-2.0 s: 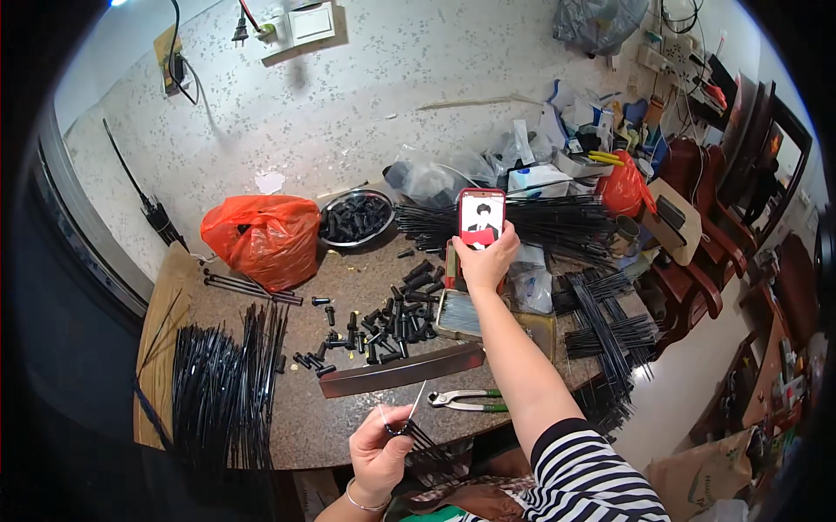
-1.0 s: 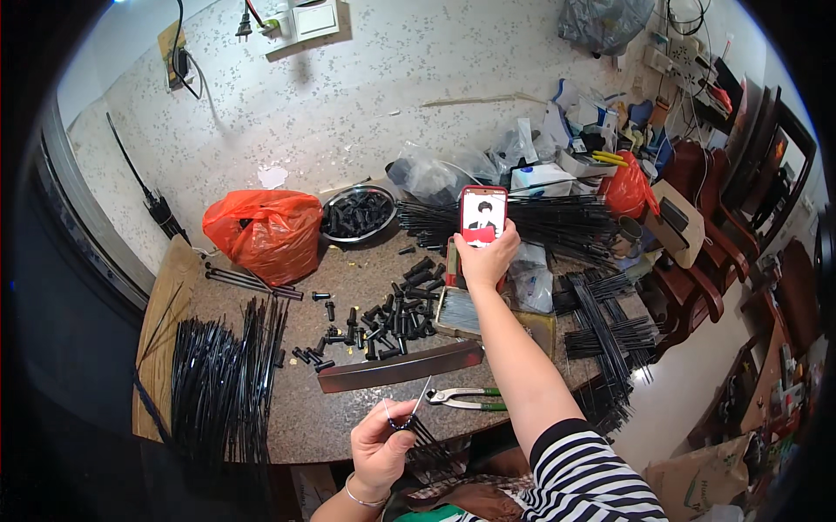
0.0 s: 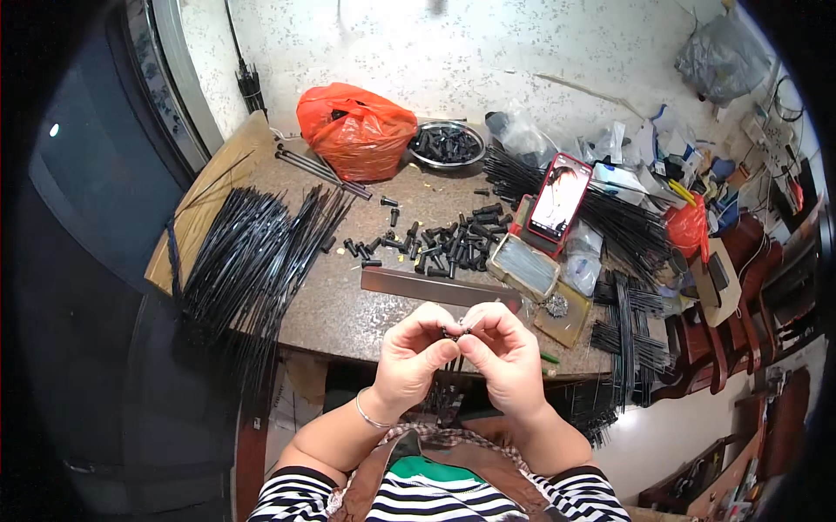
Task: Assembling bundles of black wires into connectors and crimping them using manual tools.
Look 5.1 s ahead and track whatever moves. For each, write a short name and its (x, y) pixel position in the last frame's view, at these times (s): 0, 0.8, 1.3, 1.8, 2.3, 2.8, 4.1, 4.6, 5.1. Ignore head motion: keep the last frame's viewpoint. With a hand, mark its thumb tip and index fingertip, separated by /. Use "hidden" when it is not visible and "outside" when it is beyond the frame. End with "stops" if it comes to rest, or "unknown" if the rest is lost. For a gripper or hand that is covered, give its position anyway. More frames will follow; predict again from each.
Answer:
bundle of black metal ribs: (448, 381) (477, 353) (480, 361) (448, 397) (453, 397) (490, 375) (447, 407) (443, 416) (412, 383)
black plastic connector: hidden hidden (450, 269) (462, 351) (475, 363) (503, 340) (439, 363) (425, 381) (397, 347)
green-handled pincers: (538, 354) (538, 354) (538, 354) (538, 354) (538, 354) (538, 354) (538, 354) (496, 341) (487, 370)
short silver wire: (456, 334) (487, 295) (481, 305) (486, 337) (499, 341) (479, 326) hidden hidden hidden
left hand: (465, 361)/(462, 344) (417, 252)/(411, 240) (448, 279)/(457, 269) (453, 365)/(465, 347) (468, 376)/(482, 368) (492, 366)/(483, 360) (441, 395)/(461, 379) (463, 407)/(459, 406) (396, 327)/(440, 313)
right hand: (475, 352)/(480, 341) (522, 324)/(514, 325) (512, 343)/(506, 334) (486, 377)/(488, 357) (503, 383)/(504, 361) (517, 368)/(512, 344) (470, 395)/(480, 384) (524, 391)/(520, 367) (524, 426)/(529, 412)

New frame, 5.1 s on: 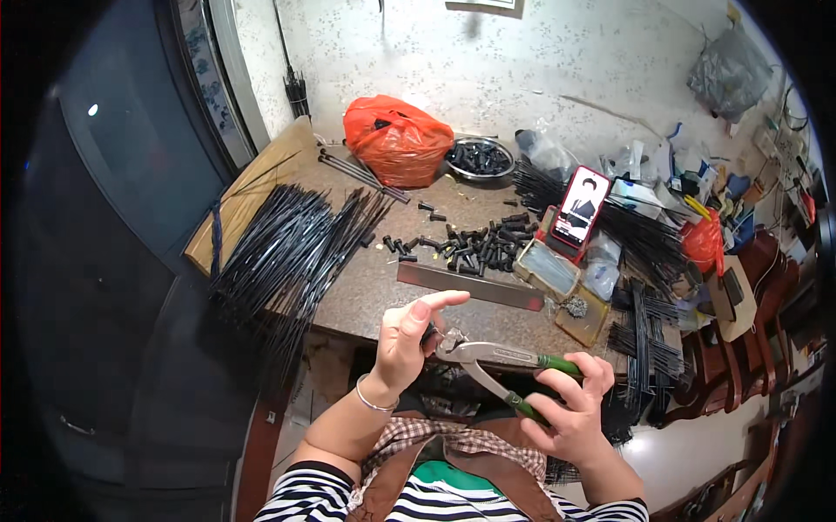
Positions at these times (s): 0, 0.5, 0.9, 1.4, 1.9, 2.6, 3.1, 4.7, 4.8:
black plastic connector: (428, 337) (441, 335) (467, 332) (448, 332) (448, 343) (413, 354) (421, 360) (440, 352) (433, 343)
green-handled pincers: (509, 372) (494, 396) (506, 388) (504, 390) (505, 403) (574, 299) (556, 320) (550, 327) (542, 343)
left hand: (430, 317)/(470, 309) (488, 340)/(493, 315) (525, 373)/(512, 318) (512, 391)/(499, 324) (508, 368)/(498, 333) (460, 379)/(449, 339) (469, 386)/(464, 354) (497, 386)/(492, 323) (490, 375)/(478, 312)
right hand: (541, 427)/(547, 412) (519, 447)/(508, 410) (524, 445)/(517, 422) (521, 437)/(521, 402) (523, 449)/(499, 413) (580, 343)/(586, 334) (581, 345)/(580, 331) (525, 398)/(525, 385) (533, 404)/(525, 397)

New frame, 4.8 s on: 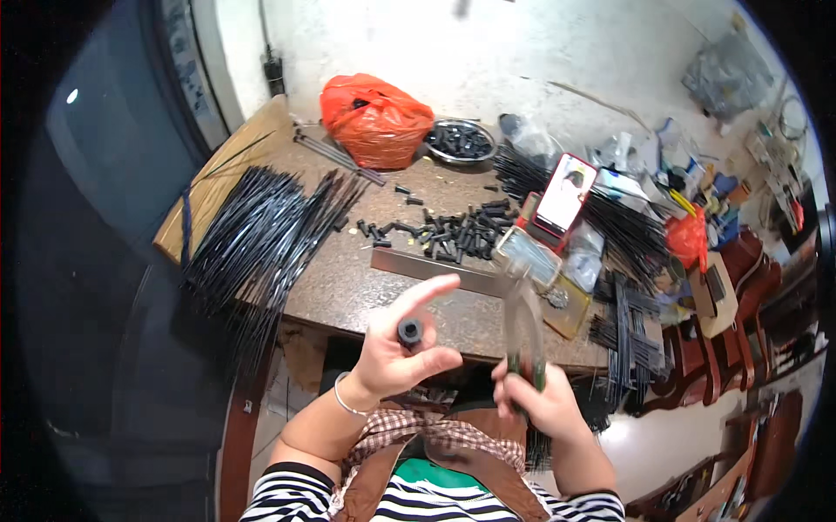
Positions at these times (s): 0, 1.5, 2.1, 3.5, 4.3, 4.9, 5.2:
bundle of black metal ribs: hidden (424, 382) (370, 312) (610, 230) hidden hidden hidden
black plastic connector: (410, 331) (402, 330) (189, 171) hidden hidden hidden hidden
green-handled pincers: (524, 333) (488, 323) stops
bundle of black metal ribs: hidden hidden hidden hidden (329, 234) (314, 141) (348, 49)
left hand: (471, 366)/(458, 299) (448, 344)/(448, 320) (169, 211)/(230, 139) (306, 285)/(297, 283) (310, 281)/(309, 284) (309, 198)/(303, 208) (359, 95)/(358, 98)
right hand: (514, 394)/(506, 387) (502, 363)/(519, 345) (483, 419)/(501, 353) (647, 255)/(653, 232) (498, 359)/(497, 340) (485, 344)/(483, 326) (491, 341)/(489, 326)

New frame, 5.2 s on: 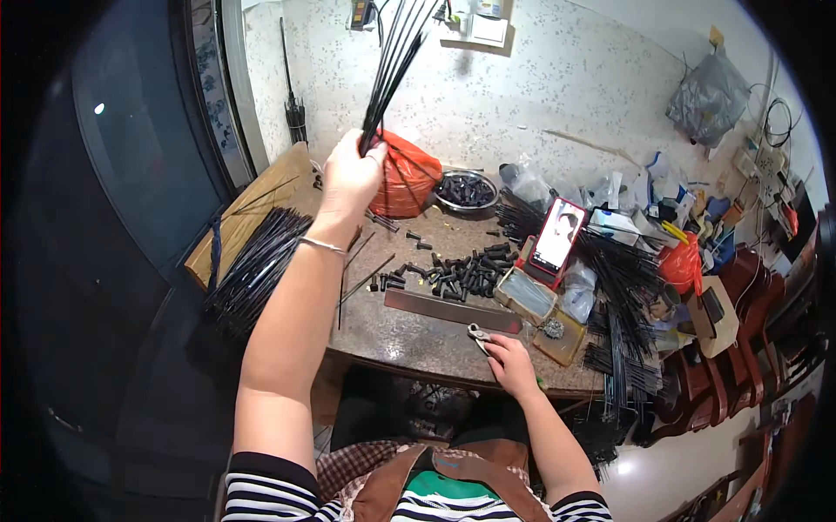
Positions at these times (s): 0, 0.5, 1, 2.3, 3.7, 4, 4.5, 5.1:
bundle of black metal ribs: (375, 111) (418, 196) (456, 245) (490, 277) (468, 346) (461, 360) (456, 349) (457, 334)
left hand: (384, 153)/(382, 156) (450, 238)/(440, 239) (489, 292)/(487, 296) (361, 318)/(349, 297) (458, 418)/(497, 407) (467, 422)/(487, 411) (473, 412)/(484, 398) (485, 394)/(499, 379)
right hand: (497, 374)/(495, 359) (475, 379)/(474, 358) (465, 335)/(451, 352) (506, 366)/(495, 362) (531, 331)/(505, 341) (512, 320)/(487, 324) (470, 399)/(462, 383) (481, 386)/(461, 334)

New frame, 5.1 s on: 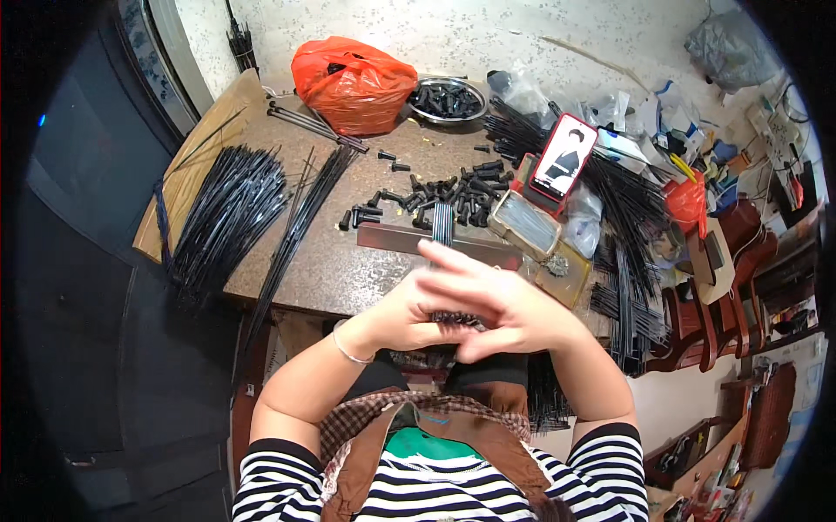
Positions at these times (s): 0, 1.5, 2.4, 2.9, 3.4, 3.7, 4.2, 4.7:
bundle of black metal ribs: (444, 281) (444, 260) (440, 290) (430, 320) (426, 342) stops
short silver wire: hidden (495, 302) (427, 392) (404, 419) (392, 448) (394, 452) (394, 461) (407, 464)
left hand: (483, 351)/(498, 332) (503, 331)/(511, 310) (461, 355)/(463, 299) (440, 389)/(449, 330) (435, 402)/(448, 343) (433, 405)/(448, 344) (436, 401)/(449, 341) (438, 394)/(454, 338)
right hand: (479, 349)/(449, 283) (528, 326)/(516, 309) (486, 409)/(463, 389) (542, 246)/(545, 242) (488, 281)/(482, 272) (481, 278)/(475, 272) (477, 274)/(468, 265) (505, 276)/(493, 266)

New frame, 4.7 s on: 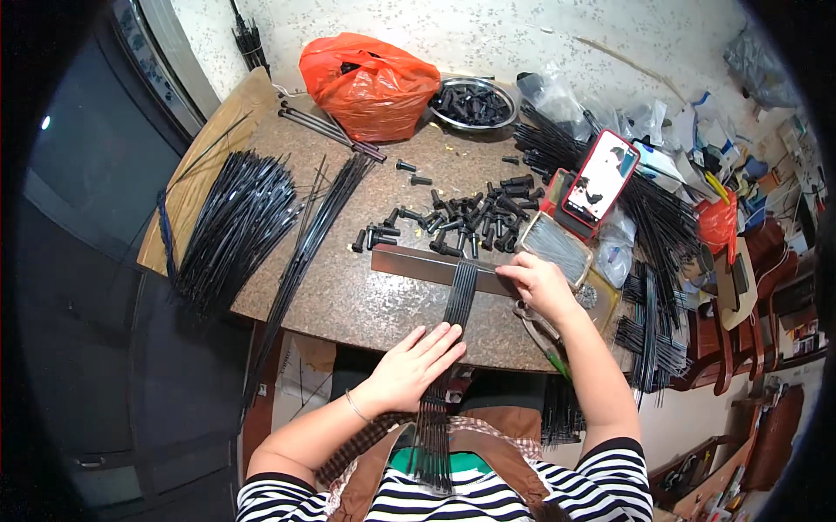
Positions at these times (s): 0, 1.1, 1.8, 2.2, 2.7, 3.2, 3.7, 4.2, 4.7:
bundle of black metal ribs: (444, 359) hidden (446, 370) (446, 368) (447, 365) (455, 339) (573, 411) (559, 280) (465, 354)
short silver wire: (415, 480) hidden (419, 485) (425, 478) (432, 471) hidden hidden hidden hidden
short silver wire: (483, 270) hidden (467, 269) (465, 269) (466, 269) hidden hidden hidden hidden
right hand: (526, 293)/(514, 282) (553, 269)/(553, 261) (511, 292)/(504, 284) (509, 289)/(503, 281) (512, 287)/(509, 278) (468, 418)/(444, 389) (697, 485)/(686, 470) (631, 268)/(610, 254) (473, 350)/(455, 345)

